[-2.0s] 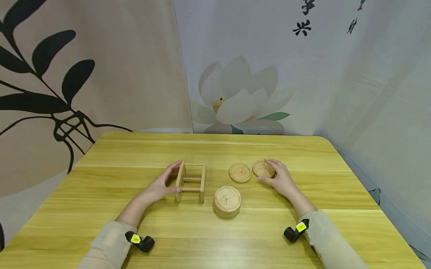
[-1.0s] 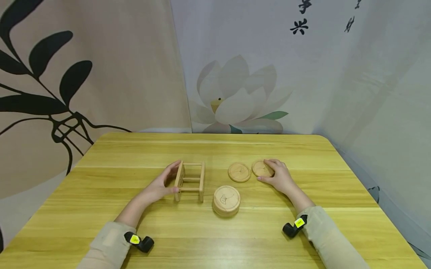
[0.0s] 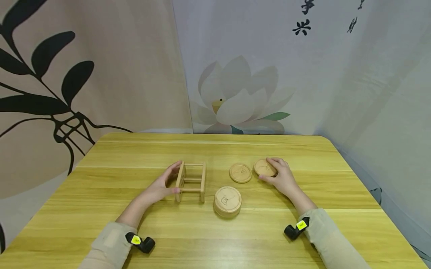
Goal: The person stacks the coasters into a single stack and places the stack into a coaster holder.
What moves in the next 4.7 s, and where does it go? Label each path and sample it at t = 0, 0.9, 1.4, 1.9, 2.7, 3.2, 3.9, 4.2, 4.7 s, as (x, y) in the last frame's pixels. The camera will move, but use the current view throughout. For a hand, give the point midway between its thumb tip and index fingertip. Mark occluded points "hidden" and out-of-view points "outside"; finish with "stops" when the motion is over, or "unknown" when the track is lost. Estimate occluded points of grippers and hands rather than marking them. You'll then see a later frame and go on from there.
round wooden coaster: (265, 168) (255, 172) (247, 177) (239, 182) (230, 192) (228, 196) stops
right hand: (259, 167) (249, 172) (240, 177) (232, 182) (223, 193) (221, 197) (220, 199) (221, 198) (232, 181)

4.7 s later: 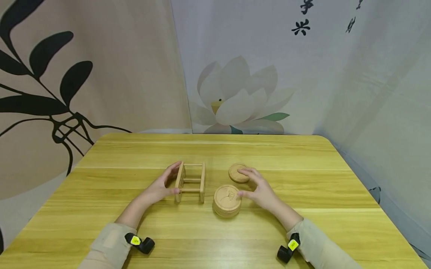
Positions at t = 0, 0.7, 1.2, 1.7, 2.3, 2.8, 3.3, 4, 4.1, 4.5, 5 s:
round wooden coaster: (239, 173) (239, 173) (239, 173) (240, 173) (240, 172) (241, 171) (242, 171) (237, 175) (236, 176) (233, 181) (231, 185)
right hand: (233, 181) (240, 173) (239, 171) (237, 173) (236, 173) (237, 171) (238, 170) (233, 175) (232, 177) (229, 180) (227, 185)

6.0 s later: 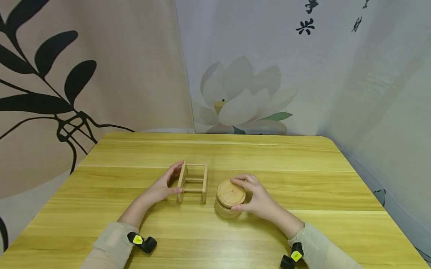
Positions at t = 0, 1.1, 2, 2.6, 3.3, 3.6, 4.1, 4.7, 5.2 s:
left hand: (180, 174) (180, 174) (178, 174) (178, 171) (190, 174) (199, 179) (212, 187) (230, 191) (235, 192)
right hand: (226, 194) (226, 197) (227, 196) (233, 198) stops

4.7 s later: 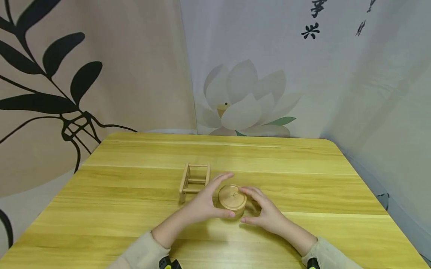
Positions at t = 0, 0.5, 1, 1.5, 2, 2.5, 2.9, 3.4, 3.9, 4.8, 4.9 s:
stack of wooden coasters: (232, 202) (232, 202) (232, 202) (232, 203) (232, 202) (231, 202) (232, 202) (232, 201) (233, 200) (236, 194) (236, 193)
right hand: (236, 204) (234, 204) (231, 203) (230, 205) (228, 205) (229, 205) (229, 204) (230, 204) (231, 203) (236, 194) (237, 193)

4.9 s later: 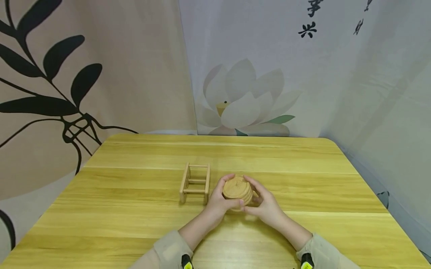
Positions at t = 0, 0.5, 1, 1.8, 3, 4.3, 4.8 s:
round wooden coaster: (236, 188) (239, 183) (243, 183) (244, 184) (242, 189) hidden hidden
stack of wooden coasters: (238, 192) (242, 189) (248, 188) (251, 188) (252, 191) (251, 192) (250, 187)
left hand: (236, 188) (238, 182) (242, 181) (243, 181) (246, 187) (248, 187) (246, 184)

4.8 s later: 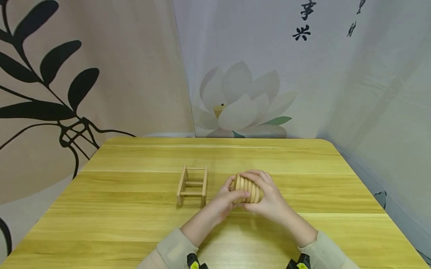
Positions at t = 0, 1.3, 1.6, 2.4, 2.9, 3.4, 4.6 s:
stack of wooden coasters: (246, 188) (233, 176) (229, 172) (212, 168) (203, 168) (198, 169) (192, 172)
left hand: (243, 186) (231, 172) (225, 167) (207, 163) (199, 163) (194, 163) (188, 166)
right hand: (237, 189) (224, 177) (218, 173) (201, 169) (192, 169) (187, 169) (182, 172)

